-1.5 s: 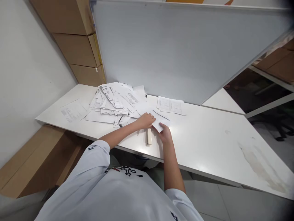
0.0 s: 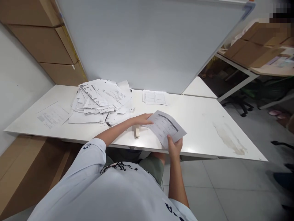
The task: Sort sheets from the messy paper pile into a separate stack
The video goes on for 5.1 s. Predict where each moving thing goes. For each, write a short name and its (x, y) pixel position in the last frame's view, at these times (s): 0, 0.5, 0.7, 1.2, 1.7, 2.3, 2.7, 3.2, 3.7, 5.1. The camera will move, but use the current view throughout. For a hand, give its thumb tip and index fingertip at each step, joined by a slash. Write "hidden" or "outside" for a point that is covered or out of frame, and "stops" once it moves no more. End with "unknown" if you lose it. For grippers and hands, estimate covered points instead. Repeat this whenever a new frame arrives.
printed form sheets with dark bar: (166, 128) (152, 149) (152, 152) (155, 149) (156, 148) (154, 149) (153, 149) (152, 146) (152, 146) (159, 81)
left hand: (153, 123)/(157, 118) (137, 119)/(139, 116) (141, 126)/(142, 121) (146, 124)/(147, 122) stops
right hand: (168, 134)/(175, 130) (163, 149)/(163, 144) (163, 151)/(163, 146) (166, 149)/(168, 142) (167, 148)/(167, 140) (165, 148)/(165, 141) (165, 148)/(164, 141) (164, 146)/(164, 140) (165, 147)/(166, 139) (166, 83)/(171, 77)

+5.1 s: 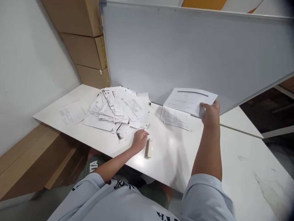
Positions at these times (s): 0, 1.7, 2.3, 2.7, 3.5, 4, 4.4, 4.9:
printed form sheets with dark bar: (190, 102) (178, 119) stops
sheets with printed paragraphs: (133, 106) (138, 116) (169, 146) (172, 162) (126, 157) (126, 160) (124, 158) (126, 160)
left hand: (146, 136)/(150, 136) (139, 125)/(141, 126) (147, 139)/(151, 132) (148, 148)/(149, 141) (112, 147)/(109, 139) (107, 146)/(108, 140) (107, 147)/(109, 141) (109, 150)/(111, 145)
right hand: (198, 105)/(206, 100) (178, 141)/(175, 140) (174, 147)/(174, 142) (179, 166)/(179, 156) (144, 165)/(143, 160) (143, 159)/(144, 156) (143, 158)/(144, 151) (142, 160)/(141, 157)

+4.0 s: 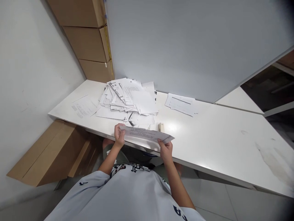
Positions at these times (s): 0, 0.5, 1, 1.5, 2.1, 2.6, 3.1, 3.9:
sheets with printed paragraphs: (145, 136) (144, 134) (146, 136) (164, 159) (181, 151) (183, 149) (183, 149) hidden
left hand: (124, 130)/(123, 125) (124, 130)/(123, 126) (126, 133)/(126, 130) (126, 135)/(131, 136) (176, 126)/(173, 125) (177, 127)/(175, 128) (176, 125)/(175, 128) (156, 124)/(158, 122)
right hand: (157, 138)/(157, 136) (157, 137)/(156, 132) (157, 138)/(155, 136) (176, 159)/(176, 163) (191, 152)/(189, 154) (193, 149)/(189, 152) (194, 149)/(189, 152) unknown

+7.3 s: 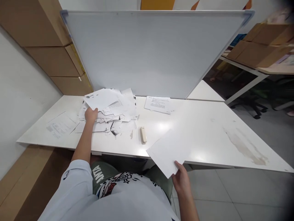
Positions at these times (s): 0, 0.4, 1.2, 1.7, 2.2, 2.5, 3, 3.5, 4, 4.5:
blank white sheets: (169, 152) (159, 152) (156, 143) (150, 147) (149, 148) (148, 148) (151, 157) (163, 157) (164, 157) (161, 153)
titled form sheets with blank back: (101, 99) (118, 102) stops
left hand: (97, 106)/(94, 107) (144, 158)/(145, 148) (137, 142)/(137, 138) (131, 144)/(133, 141) (130, 142)/(131, 141) (131, 143)/(131, 142) (123, 139)/(124, 132) (151, 132)/(155, 129) stops
right hand: (174, 161)/(175, 161) (164, 163)/(168, 154) (170, 146)/(170, 143) (165, 147)/(165, 145) (164, 148)/(163, 146) (163, 148)/(162, 148) (167, 156)/(165, 155) (178, 156)/(178, 156) (179, 156)/(178, 155) (177, 154)/(176, 154)

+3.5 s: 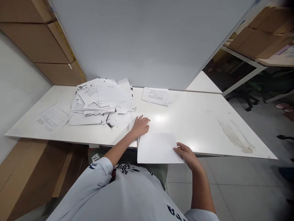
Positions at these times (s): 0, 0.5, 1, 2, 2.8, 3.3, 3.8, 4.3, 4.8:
blank white sheets: (158, 149) (159, 149) (157, 145) (158, 144) (177, 133) (157, 96) (156, 99) stops
titled form sheets with blank back: (113, 93) (113, 93) (113, 93) (113, 93) (113, 93) (113, 93) (113, 93) (111, 101) (104, 108)
left hand: (147, 125)/(151, 121) (145, 124)/(151, 123) (146, 124)/(151, 123) (146, 122)/(151, 123) (148, 121)/(150, 123) (129, 126)/(133, 128) (128, 126)/(132, 128) (105, 108)/(106, 105) (93, 108)/(96, 108)
right hand: (173, 148)/(173, 148) (174, 147)/(172, 146) (171, 145)/(171, 145) (173, 146)/(172, 145) (193, 132)/(194, 132) (166, 97)/(172, 93) (160, 108)/(161, 106) (164, 113)/(164, 111) (163, 115)/(163, 112)

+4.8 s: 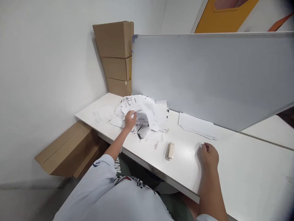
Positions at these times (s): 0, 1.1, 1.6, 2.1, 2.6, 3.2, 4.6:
titled form sheets with blank back: (143, 115) (140, 113) (129, 117) (126, 127) (140, 138) (139, 135) (187, 186)
left hand: (134, 113)/(136, 114) (126, 110)/(127, 111) (114, 116)/(114, 113) (114, 127)/(111, 121) (129, 133)/(126, 125) (123, 131)/(122, 129) (183, 150)/(187, 150)
right hand: (203, 146)/(202, 143) (204, 145)/(203, 142) (191, 135)/(188, 133) (138, 125)/(139, 119) (151, 147)/(150, 144) (152, 145)/(150, 144) (210, 203)/(209, 201)

